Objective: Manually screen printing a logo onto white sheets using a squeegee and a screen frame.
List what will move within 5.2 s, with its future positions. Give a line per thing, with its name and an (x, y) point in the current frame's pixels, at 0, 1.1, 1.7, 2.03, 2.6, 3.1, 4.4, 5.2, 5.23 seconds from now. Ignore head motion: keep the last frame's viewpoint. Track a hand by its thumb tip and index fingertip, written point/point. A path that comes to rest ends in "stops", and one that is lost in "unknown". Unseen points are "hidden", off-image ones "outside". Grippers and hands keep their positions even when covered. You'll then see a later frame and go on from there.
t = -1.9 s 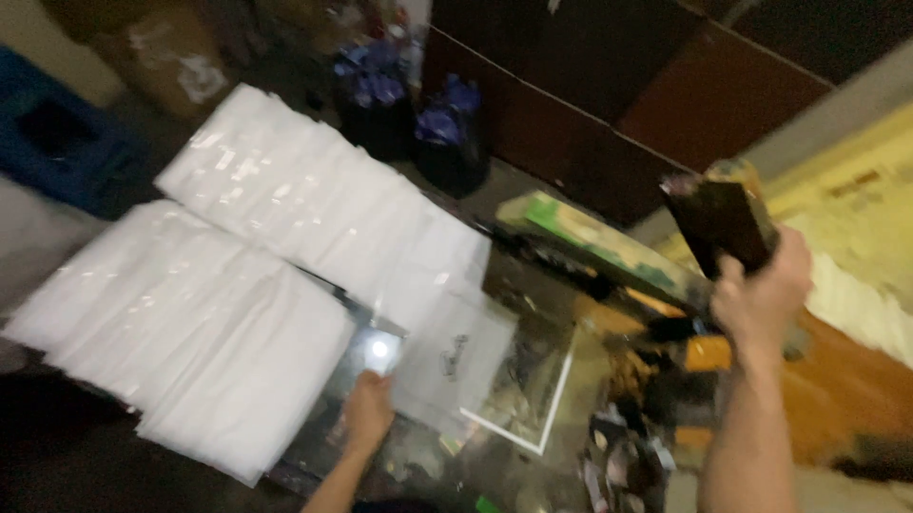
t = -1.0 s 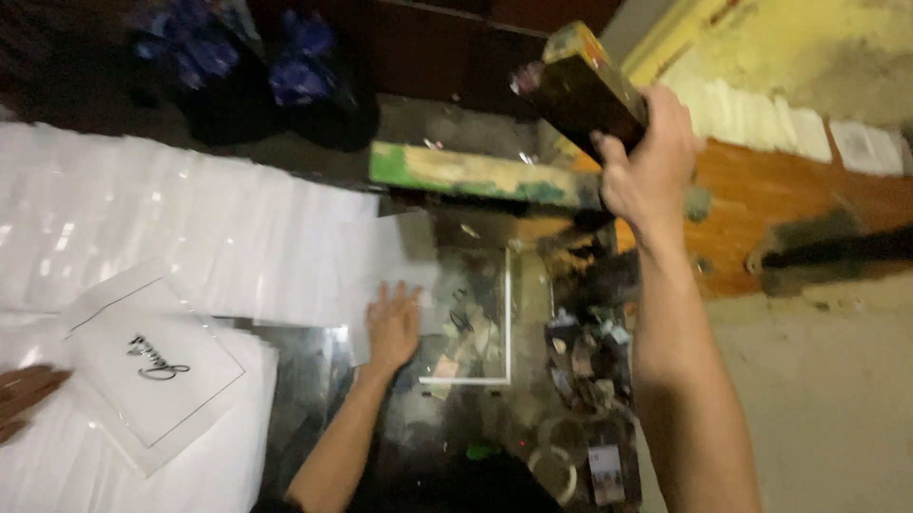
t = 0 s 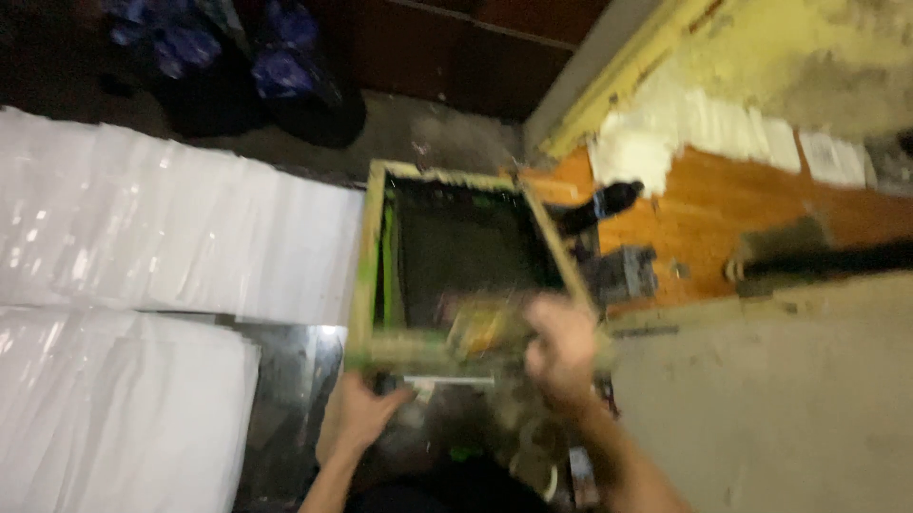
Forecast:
wooden squeegee: (502, 325) (453, 345) (448, 224) (470, 353) (565, 150) (582, 75) (558, 99) (446, 201) (444, 203)
wooden screen frame: (468, 268) (437, 296) (434, 295) (451, 286) (493, 216) (514, 152) (505, 174) (441, 292) (440, 295)
white plastic sheet: hidden hidden hidden hidden (440, 309) (86, 324) (76, 308) stops
left hand: (419, 380)/(393, 351) (382, 416)/(350, 407) (377, 413)/(349, 409) (388, 395)/(367, 383) (378, 354)/(376, 360) (67, 422)/(25, 438) (470, 358)/(461, 318) (385, 405)/(368, 396) (384, 403)/(367, 393)
right hand: (541, 325)/(532, 300) (457, 373)/(459, 336) (453, 247)/(454, 219) (493, 362)/(485, 336) (581, 192)/(591, 147) (610, 112)/(608, 110) (571, 131)/(599, 99) (449, 221)/(452, 192) (448, 229)/(451, 200)

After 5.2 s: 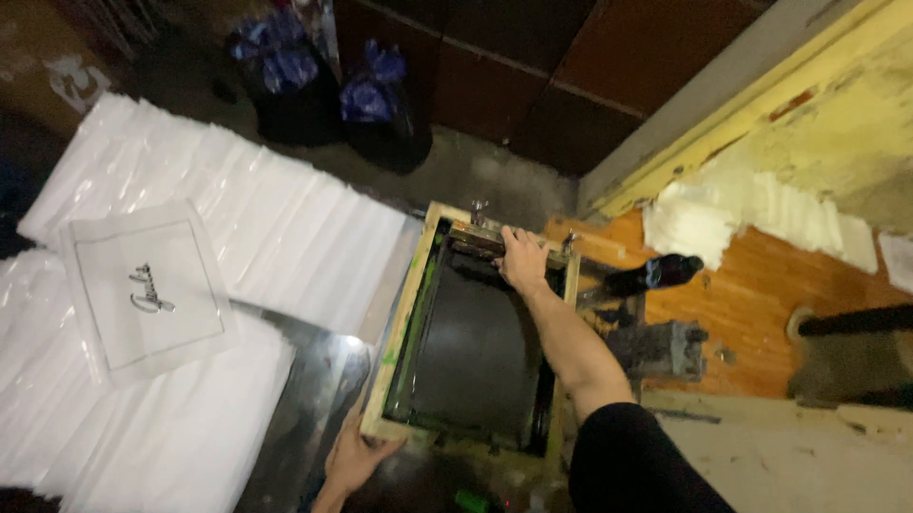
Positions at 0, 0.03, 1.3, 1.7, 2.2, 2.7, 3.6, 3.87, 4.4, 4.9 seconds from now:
wooden squeegee: (496, 248) (494, 250) (480, 385) (615, 262) (641, 179) (641, 188) (632, 179) (626, 186) (624, 175) (577, 292)
wooden screen frame: (476, 336) (474, 339) (479, 330) (538, 283) (559, 238) (559, 243) (567, 241) (561, 244) (561, 235) (524, 287)
white plastic sheet: hidden hidden hidden (477, 359) (279, 337) (159, 314) hidden hidden hidden hidden
white plastic sheet: hidden hidden hidden hidden hidden (345, 265) (461, 328) (470, 369) (475, 342) (476, 381)
left hand: (402, 440)/(386, 427) (401, 438)/(385, 423) (401, 435)/(381, 420) (422, 338)/(413, 340) (216, 390)/(215, 405) (313, 275)/(341, 247) (446, 332)/(439, 318) (458, 348)/(461, 317) (456, 320)/(446, 293) (437, 359)/(421, 329)
right hand: (496, 268)/(504, 240) (493, 275)/(501, 248) (485, 395)/(485, 364) (630, 306)/(648, 269) (656, 224)/(679, 185) (648, 229)/(678, 187) (649, 224)/(670, 185) (647, 232)/(667, 191) (645, 218)/(664, 182) (606, 328)/(616, 303)

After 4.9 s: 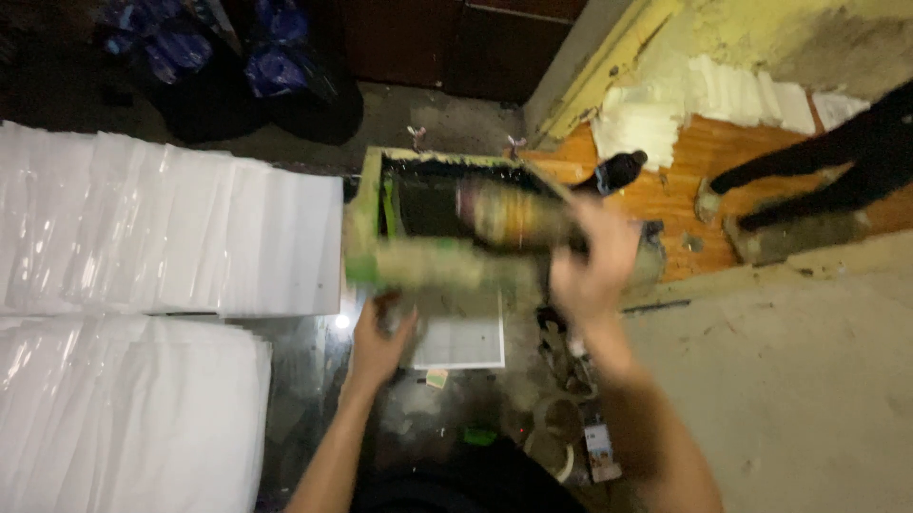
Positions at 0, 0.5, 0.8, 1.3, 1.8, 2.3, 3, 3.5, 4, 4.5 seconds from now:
wooden squeegee: (525, 219) (450, 193) (451, 234) (457, 335) (447, 208) (499, 294) (550, 85) (555, 82) (543, 80) (533, 88)
wooden screen frame: (478, 228) (448, 289) (446, 278) (441, 281) (445, 280) (459, 261) (495, 171) (503, 173) (489, 168) (492, 175)
white plastic sheet: (456, 331) hidden hidden hidden hidden hidden (364, 320) (103, 319) stops
white plastic sheet: hidden hidden hidden hidden hidden hidden hidden hidden (302, 240) (446, 303)
left hand: (413, 319)/(392, 295) (392, 398)/(380, 390) (392, 395)/(379, 383) (386, 401)/(360, 402) (382, 399)/(363, 403) (390, 349)/(384, 337) (290, 369)/(293, 372) (217, 272)/(214, 247) (313, 241)/(299, 251) (438, 307)/(432, 280)
right hand: (560, 247)/(563, 220) (464, 209)/(450, 186) (463, 259)/(452, 228) (466, 361)/(460, 320) (452, 239)/(449, 209) (528, 317)/(529, 285) (570, 124)/(586, 84) (571, 126)/(598, 88) (555, 127)/(583, 82) (543, 128)/(571, 85)

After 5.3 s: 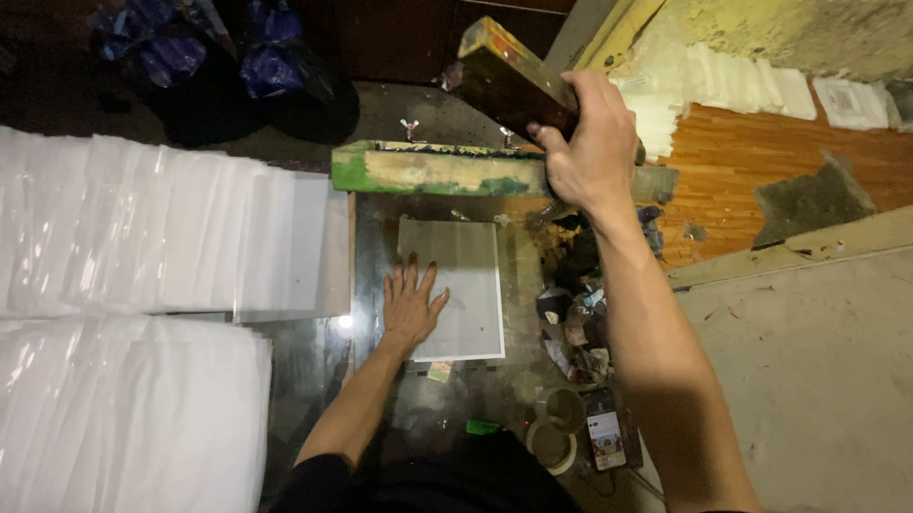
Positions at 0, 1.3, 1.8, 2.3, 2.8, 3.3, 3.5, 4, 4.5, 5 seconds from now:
wooden squeegee: (519, 88) (455, 343) (445, 204) (518, 237) (542, 78) (542, 76) (545, 65) (543, 74) (535, 56) (532, 78)
wooden screen frame: (485, 174) (439, 267) (444, 277) (458, 232) (485, 160) (489, 156) (488, 150) (480, 153) (484, 144) (480, 154)
white plastic sheet: (451, 289) hidden hidden (445, 330) (451, 291) (362, 320) (224, 351) (163, 368) (163, 368) hidden
white plastic sheet: hidden hidden hidden hidden hidden hidden hidden (288, 258) (415, 285) (422, 265)
left hand: (444, 291)/(431, 268) (390, 391)/(364, 396) (384, 396)/(366, 396) (391, 310)/(366, 279) (402, 335)/(392, 336) (311, 385)/(314, 389) (177, 434)/(176, 445) (320, 290)/(306, 258) (444, 320)/(438, 299) (386, 242)/(382, 234)
right hand: (531, 123)/(560, 88) (464, 362)/(459, 334) (451, 230)/(449, 204) (549, 268)/(551, 235) (575, 125)/(579, 69) (561, 107)/(573, 56) (560, 94)/(576, 44) (559, 106)/(575, 60) (555, 102)/(570, 51) (550, 117)/(567, 63)

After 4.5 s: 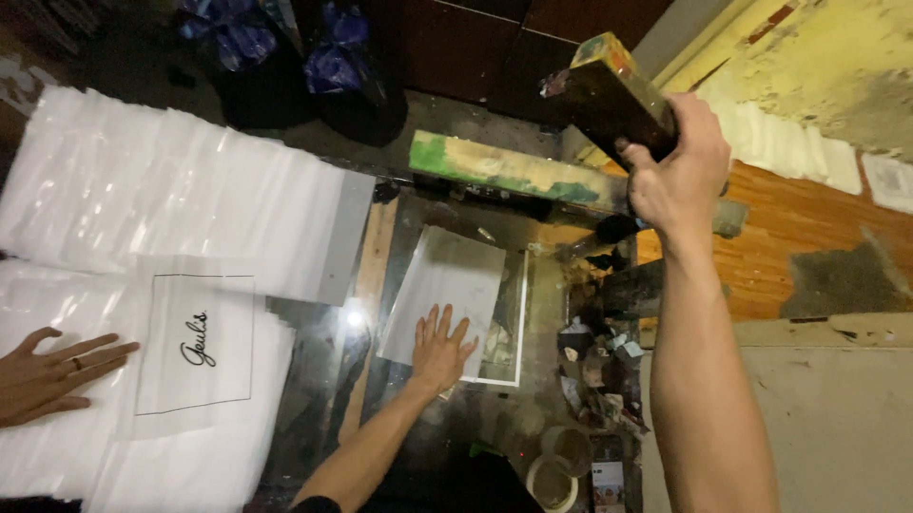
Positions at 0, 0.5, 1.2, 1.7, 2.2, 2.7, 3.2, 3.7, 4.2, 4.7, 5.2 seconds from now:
wooden squeegee: (616, 103) (608, 123) (601, 124) (596, 122) (603, 117) (502, 341) (482, 279) (476, 364) (482, 240) (588, 213) (613, 110)
wooden screen frame: (549, 178) (543, 187) (542, 195) (539, 193) (544, 190) (484, 287) (470, 291) (462, 284) (468, 298) (506, 234) (543, 187)
white plastic sheet: (445, 299) (453, 282) (466, 317) (471, 303) (474, 304) hidden hidden hidden hidden (469, 314) (317, 279)
left hand: (469, 339)/(465, 317) (423, 253)/(420, 245) (434, 299)/(424, 276) (456, 324)/(445, 288) (459, 328)/(449, 290) (421, 396)/(387, 370) (410, 401)/(395, 383) (403, 403)/(369, 391) (407, 395)/(376, 403) (410, 318)/(406, 316) (264, 353)/(271, 354)
right hand: (628, 149)/(653, 104) (619, 162)/(647, 114) (623, 163)/(643, 122) (615, 161)/(639, 117) (618, 156)/(644, 115) (516, 349)/(508, 321) (486, 297)/(486, 266) (482, 388)/(480, 357) (481, 265)/(483, 231) (605, 256)/(614, 210) (629, 154)/(651, 112)

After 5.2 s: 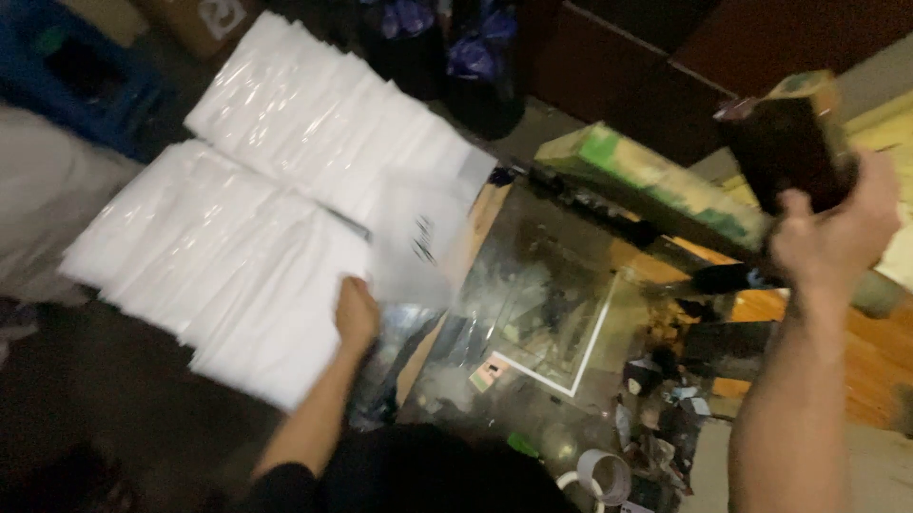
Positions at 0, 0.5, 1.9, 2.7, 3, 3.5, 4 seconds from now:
wooden squeegee: (792, 150) (801, 122) (778, 143) (581, 266) (537, 356) (577, 256) (737, 224)
wooden screen frame: (685, 207) (684, 188) (692, 205) (561, 296) (554, 289) (553, 302) (649, 237)
white plastic sheet: (419, 237) (308, 155) (308, 155) hidden hidden hidden hidden
left hand: (361, 284)/(365, 287) (358, 349)/(363, 314) (601, 324)/(592, 290) (444, 342)/(459, 362) (441, 339)/(454, 362) (442, 344)/(461, 365) (505, 283)/(502, 278)
right hand: (792, 197)/(835, 161) (797, 158)/(858, 123) (771, 184)/(828, 150) (573, 285)/(587, 254) (536, 369)/(543, 350) (570, 276)/(580, 247) (739, 277)/(771, 231)

